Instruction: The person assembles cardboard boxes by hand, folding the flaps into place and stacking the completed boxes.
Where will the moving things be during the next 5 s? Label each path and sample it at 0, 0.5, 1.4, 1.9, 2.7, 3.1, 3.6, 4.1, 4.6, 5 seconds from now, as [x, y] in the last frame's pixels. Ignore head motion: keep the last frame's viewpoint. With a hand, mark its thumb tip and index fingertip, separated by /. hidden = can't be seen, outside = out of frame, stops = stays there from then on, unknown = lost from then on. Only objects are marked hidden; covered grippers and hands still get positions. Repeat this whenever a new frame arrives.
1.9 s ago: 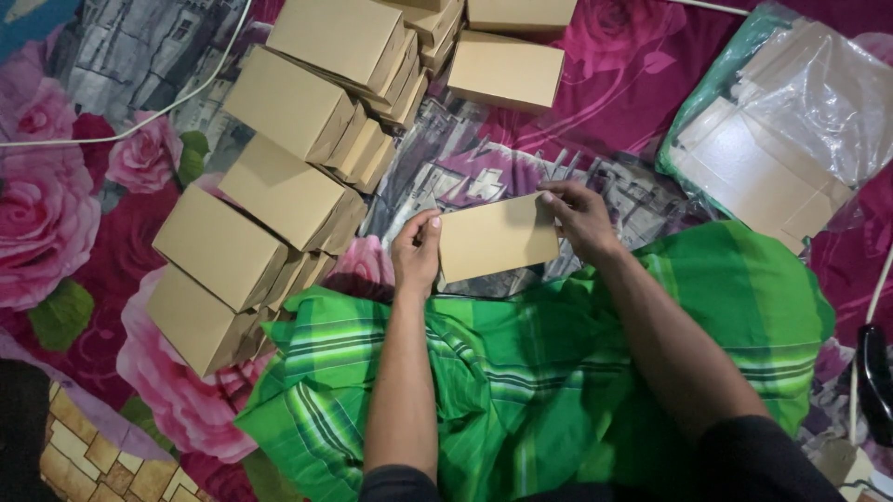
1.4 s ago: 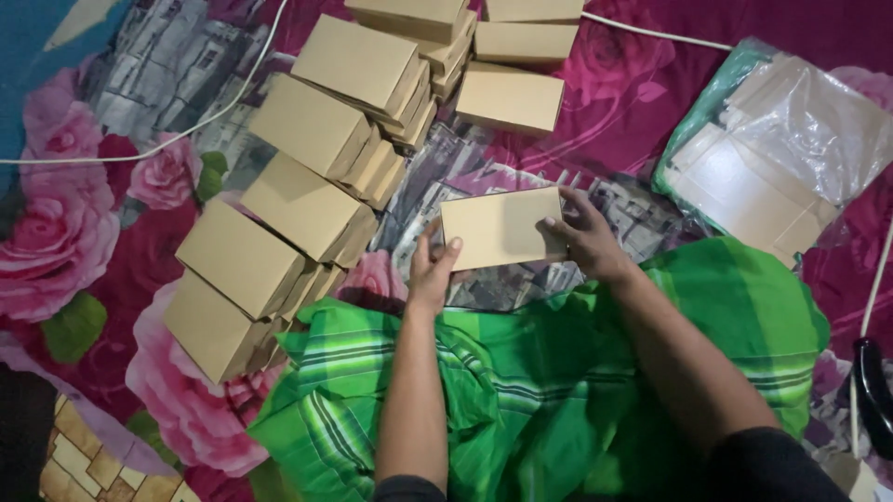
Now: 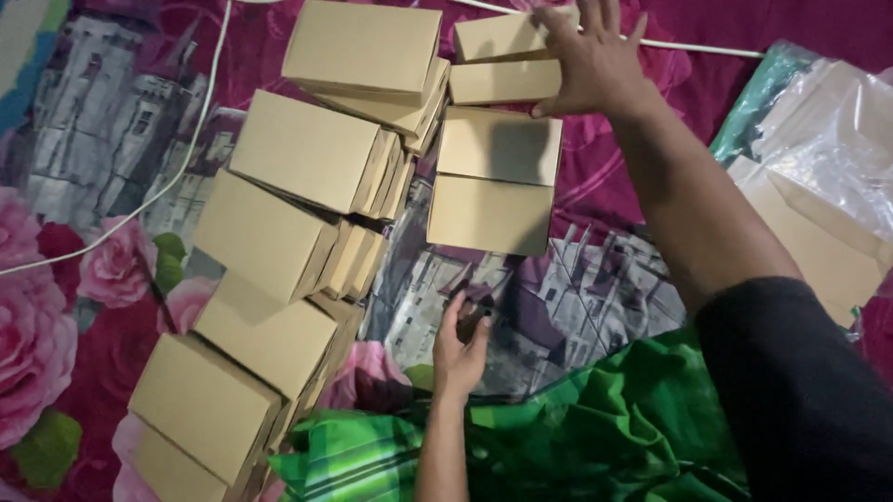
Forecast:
folded cardboard box: [500, 146] [500, 146] [500, 146] [500, 146] [493, 168] [518, 156] [504, 143] [515, 139] [517, 138] [506, 143]
pair of stacked cardboard boxes: [511, 57] [512, 54] [516, 107] [514, 111] [500, 113] [531, 104] [516, 77] [522, 75] [512, 90] [508, 89]
left hand: [485, 317]/[462, 292] [494, 313]/[473, 289] [494, 318]/[473, 291] [490, 314]/[467, 286] [509, 163]/[489, 163] [533, 150]/[496, 162] [537, 147]/[496, 157] [554, 161]/[527, 158] [458, 136]/[459, 122] [467, 122]/[428, 124]
right hand: [536, 117]/[537, 3] [547, 98]/[540, 28] [581, 128]/[600, 65] [577, 113]/[570, 97] [559, 100]/[542, 104] [596, 82]/[559, 72] [590, 62]/[564, 61] [597, 55]/[576, 53] [584, 53]/[562, 62] [585, 62]/[579, 82]

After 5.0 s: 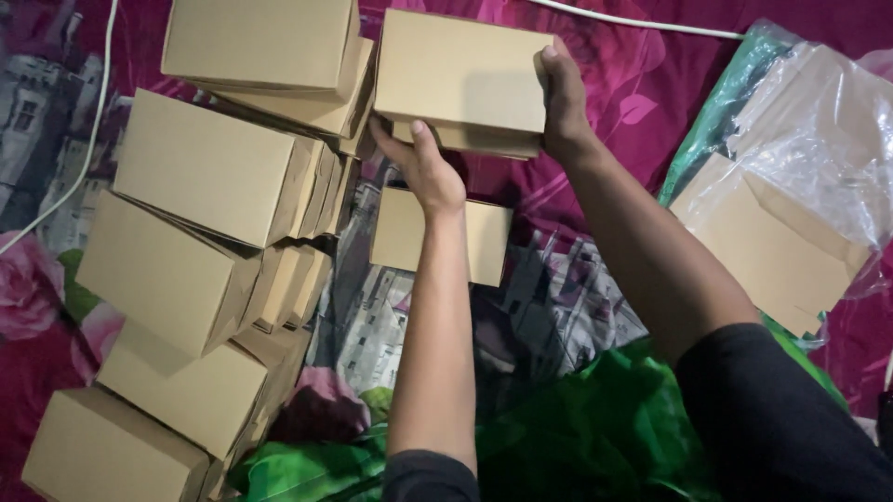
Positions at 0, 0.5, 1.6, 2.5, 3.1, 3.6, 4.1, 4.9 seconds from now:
folded cardboard box: [441, 237] [441, 237] [475, 39] [438, 44] stops
pair of stacked cardboard boxes: [462, 77] [452, 71] [446, 108] [446, 108] [446, 108] [446, 108] [446, 108] [446, 116]
left hand: [413, 123]/[371, 120] [436, 154]/[394, 137] [458, 300]/[447, 276] [443, 361]/[438, 343] outside unknown
right hand: [548, 49]/[543, 73] [554, 43]/[518, 31] [568, 46]/[559, 18] [613, 109]/[620, 94] [632, 360]/[628, 358] [614, 331]/[610, 325] [730, 264]/[740, 221] [692, 244]/[717, 219]

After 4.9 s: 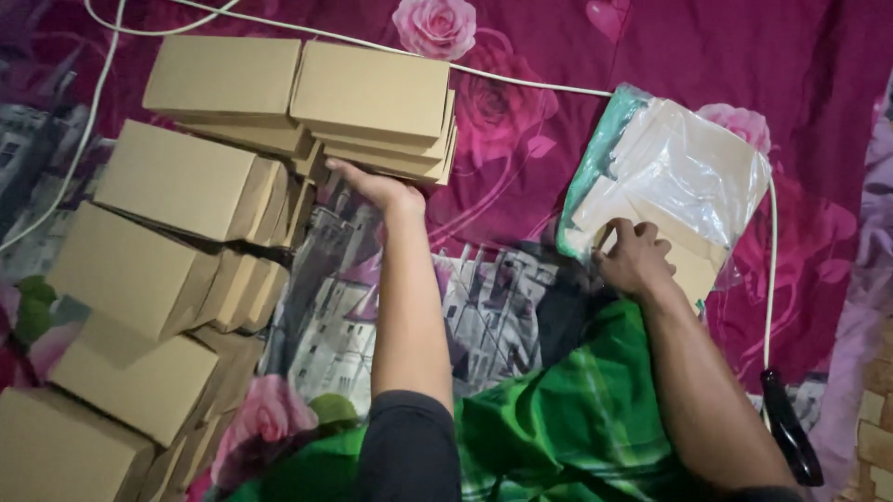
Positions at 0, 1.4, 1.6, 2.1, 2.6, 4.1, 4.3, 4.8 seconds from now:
folded cardboard box: [388, 167] [440, 105] [408, 108] stops
pair of stacked cardboard boxes: [382, 145] [433, 83] [411, 83] stops
stack of cardboard boxes: [223, 81] [223, 81] [223, 81] [223, 81] [259, 119] [235, 142] stops
stack of cardboard boxes: [181, 181] [181, 181] [181, 181] [181, 181] [181, 181] [116, 175] [92, 198] [92, 198]
stack of cardboard boxes: [128, 271] [128, 271] [128, 271] [128, 271] [128, 271] [128, 271] [128, 271] [86, 238]
left hand: [321, 142]/[347, 155] [364, 73]/[364, 94] [358, 101]/[357, 91] [455, 475]/[447, 410] [428, 448]/[422, 397] [423, 446]/[422, 398] [409, 449]/[410, 416] [432, 464]/[433, 428]
right hand: [592, 251]/[611, 231] [590, 253]/[611, 223] [594, 252]/[609, 223] [441, 201]/[432, 200] [331, 101]/[292, 139] [230, 171]/[267, 169] [269, 194]/[272, 207] [224, 252]/[259, 247]

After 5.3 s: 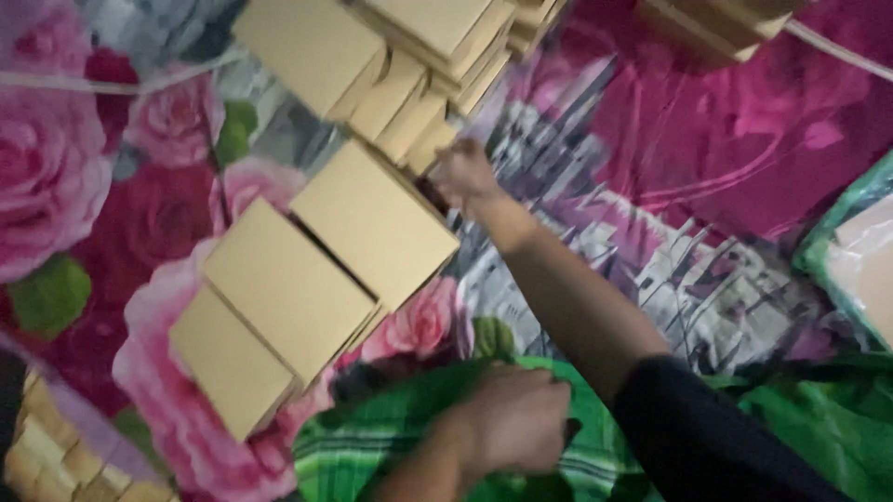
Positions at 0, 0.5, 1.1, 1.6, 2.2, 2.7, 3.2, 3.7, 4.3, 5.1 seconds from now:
stack of cardboard boxes: [313, 49] [321, 30] [364, 51] [366, 58] stops
stack of cardboard boxes: [374, 226] [374, 226] [374, 226] [364, 205] [325, 158] [321, 152] stops
stack of cardboard boxes: [289, 289] [289, 289] [289, 289] [289, 289] [289, 289] [289, 289] [266, 224] [249, 205] stops
stack of cardboard boxes: [232, 363] [232, 363] [232, 363] [232, 363] [232, 363] [232, 363] [232, 363] [232, 363] [248, 309] [218, 284]
left hand: [543, 418]/[527, 410] [318, 3]/outside [354, 33]/outside [364, 206]/[309, 158] [314, 167]/[266, 102] [311, 297]/[249, 198] [282, 270]/[203, 170] [190, 378]/[80, 318] [304, 361]/[209, 368] [276, 350]/[174, 349]
right hand: [455, 133]/[442, 139] [443, 151]/[444, 145] [475, 172]/[467, 187] [430, 218]/[408, 230] [394, 198]/[393, 194] [375, 323]/[391, 303] [309, 269]/[351, 263] [359, 338]/[365, 319] [317, 373]/[314, 355] [603, 303]/[579, 279]

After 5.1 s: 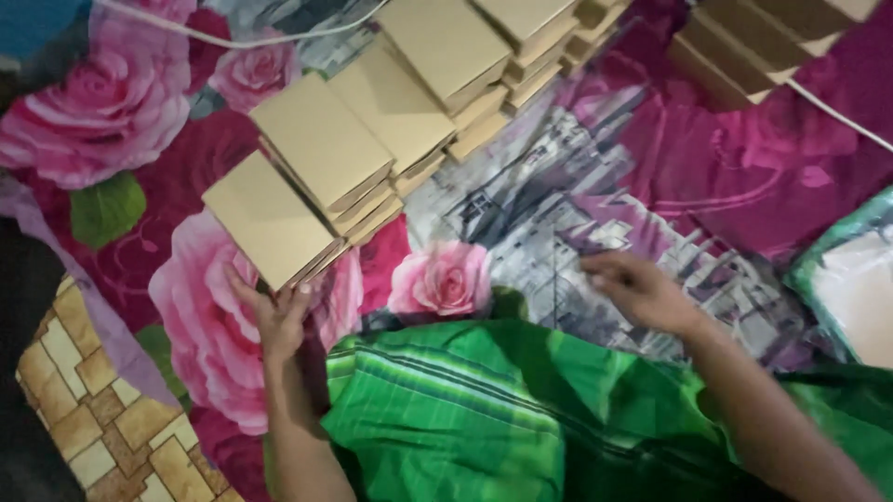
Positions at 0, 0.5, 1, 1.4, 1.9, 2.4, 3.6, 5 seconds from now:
stack of cardboard boxes: [593, 21] [593, 21] [593, 21] outside outside outside outside outside
flat cardboard box blank: [858, 300] [858, 300] [858, 300] [858, 300] [858, 300] [858, 300] [851, 307] outside
left hand: [306, 287]/[220, 267] [256, 304]/[180, 301] [588, 160]/[612, 125] outside [636, 28]/outside [579, 64]/outside [819, 303]/[822, 309] [823, 296]/outside
right hand: [599, 286]/[581, 264] outside outside [875, 272]/[871, 276] [873, 261]/[868, 262] [864, 256]/[859, 260] [891, 345]/outside outside

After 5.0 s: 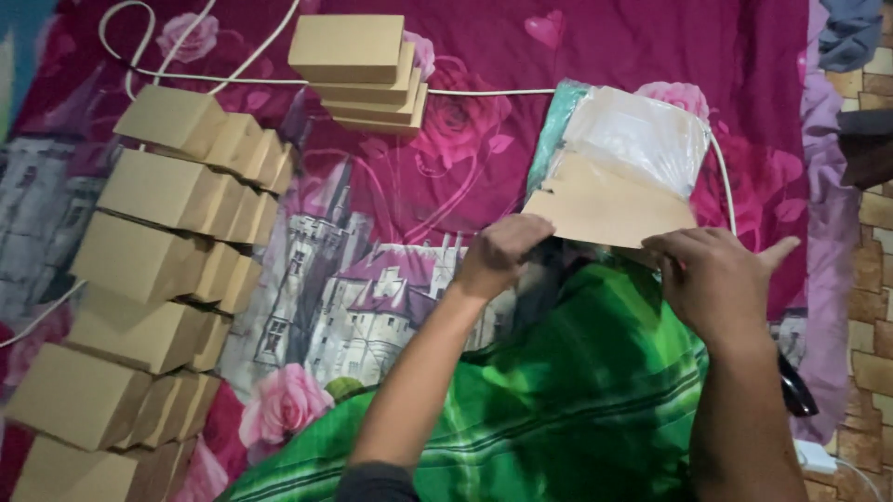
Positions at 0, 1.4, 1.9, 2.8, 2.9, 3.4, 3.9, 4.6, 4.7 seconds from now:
flat cardboard box blank: [611, 198] [389, 263] [402, 249] [395, 264] [387, 285] [384, 274] stops
left hand: [519, 248]/[553, 229] [394, 348]/[388, 346] [388, 345]/[386, 325] [418, 339]/[417, 323] [438, 349]/[434, 335] [400, 360]/[404, 353] [400, 357]/[399, 348] [385, 349]/[390, 340] [390, 351]/[394, 335]
right hand: [663, 257]/[646, 249] [475, 291]/[475, 277] [452, 313]/[461, 287] [455, 305]/[458, 272] [459, 306]/[456, 270] [456, 348]/[450, 328] [453, 340]/[446, 324] [444, 320]/[442, 315] [436, 338]/[432, 324]

